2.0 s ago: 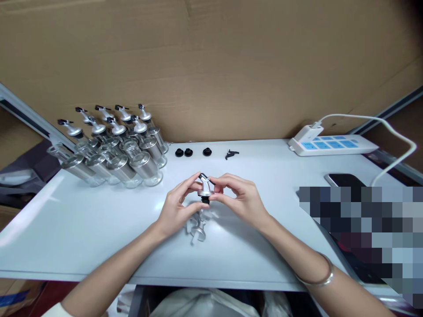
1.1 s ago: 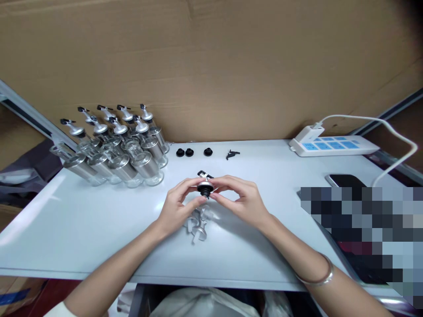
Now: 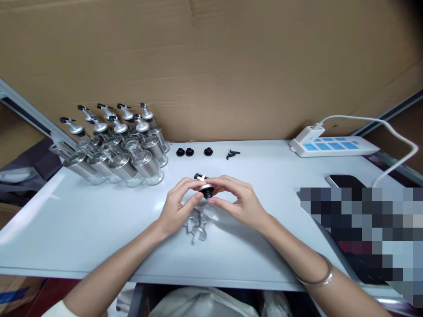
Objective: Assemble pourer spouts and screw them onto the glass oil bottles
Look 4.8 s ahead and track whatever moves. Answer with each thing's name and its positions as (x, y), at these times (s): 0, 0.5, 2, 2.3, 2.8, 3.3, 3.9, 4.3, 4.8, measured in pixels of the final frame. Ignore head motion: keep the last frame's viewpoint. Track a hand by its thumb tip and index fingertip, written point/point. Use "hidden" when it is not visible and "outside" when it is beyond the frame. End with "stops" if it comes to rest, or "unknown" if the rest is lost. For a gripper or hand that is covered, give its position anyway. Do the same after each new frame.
assembled pourer spout with black flip lid: (206, 187) (206, 187) (219, 170) (221, 170) (226, 167) (260, 157) (252, 175) (243, 180) (241, 185)
glass oil bottle with steel sleeve: (147, 166) (147, 166) (147, 166) (149, 166) (189, 175) (226, 193) (228, 206) (230, 209) (228, 212)
left hand: (202, 194)/(208, 186) (205, 197)/(209, 186) (143, 155)/(121, 135) (147, 155)/(128, 138) (187, 166)/(184, 149) (227, 191)/(232, 172) (235, 206)/(234, 182) (235, 207)/(233, 185) (235, 207)/(240, 186)
right hand: (208, 199)/(203, 183) (210, 198)/(204, 186) (222, 177)/(224, 172) (223, 176)/(224, 171) (229, 171)/(230, 168) (266, 164)/(263, 157) (263, 188)/(261, 185) (249, 193)/(253, 184) (248, 201)/(247, 192)

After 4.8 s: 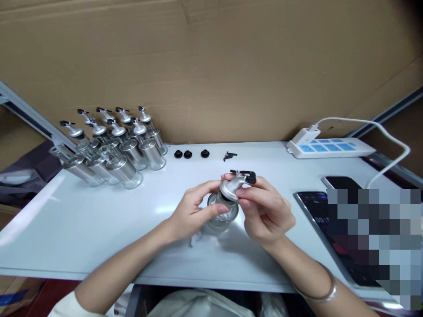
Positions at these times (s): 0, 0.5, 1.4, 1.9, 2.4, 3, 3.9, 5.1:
assembled pourer spout with black flip lid: (232, 186) (232, 190) (230, 191) (230, 192) (230, 194) (231, 195) (187, 155) (134, 144)
glass oil bottle with steel sleeve: (221, 213) (220, 215) (219, 217) (219, 217) (219, 217) (219, 217) (190, 181) (149, 170)
left hand: (227, 208)/(232, 187) (228, 207)/(234, 192) (230, 207)/(239, 194) (230, 209)/(236, 198) (227, 209)/(235, 195) (225, 209)/(231, 204) (193, 167)/(188, 158) (145, 150)/(125, 146)
right hand: (239, 202)/(237, 193) (237, 207)/(228, 206) (236, 208)/(220, 202) (230, 218)/(217, 203) (229, 219)/(218, 205) (226, 219)/(216, 207) (221, 191)/(210, 178) (221, 193)/(211, 180)

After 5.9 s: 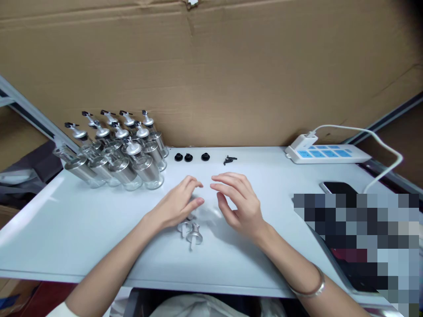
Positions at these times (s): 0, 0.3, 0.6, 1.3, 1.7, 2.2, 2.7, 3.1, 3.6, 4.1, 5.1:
silver spout body: (195, 236) (212, 237) (214, 234) (218, 228) (218, 227) (211, 192) (213, 196) (213, 197) (214, 198) stops
small black nozzle tip: hidden hidden hidden hidden hidden hidden hidden hidden (242, 203) (243, 203) (224, 189)
left hand: (202, 198)/(206, 190) (209, 209)/(206, 213) (211, 213)/(207, 207) (210, 212)/(207, 213) (209, 206)/(206, 220) (213, 211)/(202, 188) (206, 203)/(218, 198) (214, 209)/(220, 199) (216, 212)/(221, 201) (215, 211)/(220, 202) (216, 214)/(221, 201)
right hand: (222, 193)/(208, 188) (200, 218)/(201, 214) (203, 220)/(202, 212) (225, 242)/(219, 227) (216, 243)/(210, 229) (210, 198)/(209, 191) (207, 208)/(213, 193) (207, 209)/(212, 194) (242, 191)/(240, 197) (249, 205)/(240, 206) (224, 192)/(224, 188)

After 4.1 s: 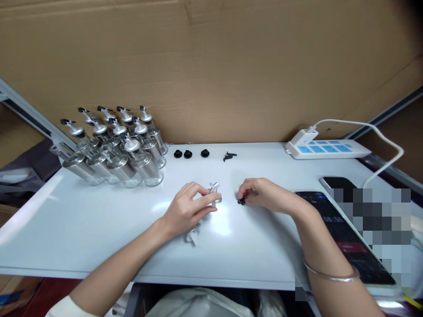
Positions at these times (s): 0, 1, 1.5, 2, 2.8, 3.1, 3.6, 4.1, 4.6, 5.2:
silver spout body: (214, 194) (217, 194) (221, 197) (222, 198) (219, 195) (215, 192) (215, 193) (219, 196) (217, 196) (238, 182)
small black nozzle tip: (243, 199) (224, 184) (228, 187) (229, 189) (225, 187) (222, 181) (221, 183) (226, 187) hidden hidden
left hand: (215, 206)/(220, 198) (216, 210)/(221, 197) (218, 214)/(226, 202) (218, 217)/(226, 204) (217, 213)/(222, 200) (213, 209)/(219, 193) (214, 210)/(221, 194) (217, 212)/(223, 199) (214, 209)/(224, 196) (199, 161)/(203, 151)
right hand: (249, 200)/(239, 202) (224, 187)/(224, 184) (230, 185)/(221, 186) (227, 189)/(225, 189) (224, 184)/(221, 186) (223, 182)/(221, 179) (221, 183)/(218, 184) (224, 179)/(223, 187) (218, 186)/(220, 196) (238, 169)/(239, 181)

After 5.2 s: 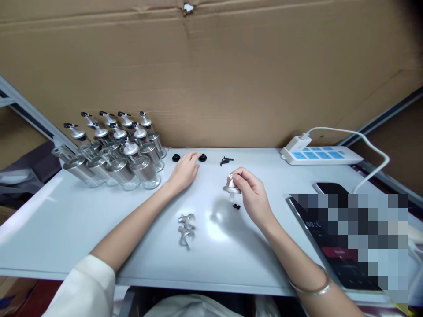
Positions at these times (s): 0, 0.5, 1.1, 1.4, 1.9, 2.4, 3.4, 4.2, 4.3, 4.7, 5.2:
silver spout body: (231, 187) (230, 183) (239, 185) (222, 186) (210, 188) (211, 189) (210, 192) (208, 185) (206, 187) (207, 190) (207, 193)
black ribbed rubber stopper: (202, 158) (204, 158) (208, 194) (203, 188) (198, 186) (198, 187) (199, 191) (204, 187) (204, 190) (204, 193) (205, 199)
left hand: (196, 165)/(200, 156) (201, 157)/(205, 158) (204, 188)/(204, 194) (200, 184)/(200, 192) (199, 184)/(196, 189) (202, 193)/(201, 185) (205, 196)/(204, 190) (201, 195)/(196, 185) (204, 194)/(200, 188) (206, 197)/(200, 194) (207, 201)/(199, 198)
right hand: (231, 174)/(232, 185) (234, 170)/(234, 183) (246, 171)/(240, 185) (231, 176)/(228, 184) (216, 189)/(218, 192) (214, 191)/(212, 193) (212, 193)/(210, 197) (208, 196)/(204, 185) (206, 199)/(201, 189) (207, 199)/(203, 193) (208, 205)/(205, 198)

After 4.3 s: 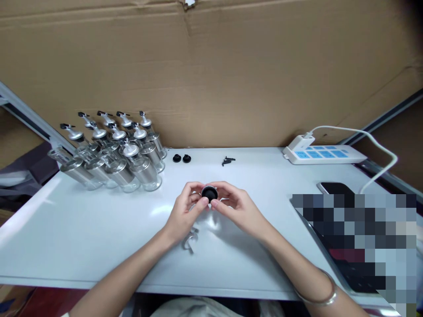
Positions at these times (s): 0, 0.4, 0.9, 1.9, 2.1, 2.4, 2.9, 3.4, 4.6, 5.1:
silver spout body: (210, 188) (211, 192) (211, 195) (210, 196) (212, 194) (211, 193) (212, 192) (209, 193) (208, 195) (210, 201)
black ribbed rubber stopper: (210, 194) (210, 197) (211, 203) (210, 202) (212, 200) (211, 198) (212, 197) (209, 198) (209, 205) (212, 210)
left hand: (208, 197)/(203, 190) (211, 199)/(204, 196) (212, 204)/(202, 200) (211, 202)/(202, 199) (210, 202)/(206, 194) (210, 204)/(209, 192) (210, 200)/(208, 193) (207, 202)/(202, 198) (212, 208)/(211, 197) (215, 214)/(215, 203)
right hand: (210, 201)/(205, 190) (212, 201)/(206, 194) (212, 208)/(209, 200) (211, 205)/(209, 201) (213, 201)/(210, 197) (213, 203)/(211, 194) (214, 199)/(210, 193) (214, 206)/(206, 195) (212, 199)/(212, 194) (219, 179)/(218, 167)

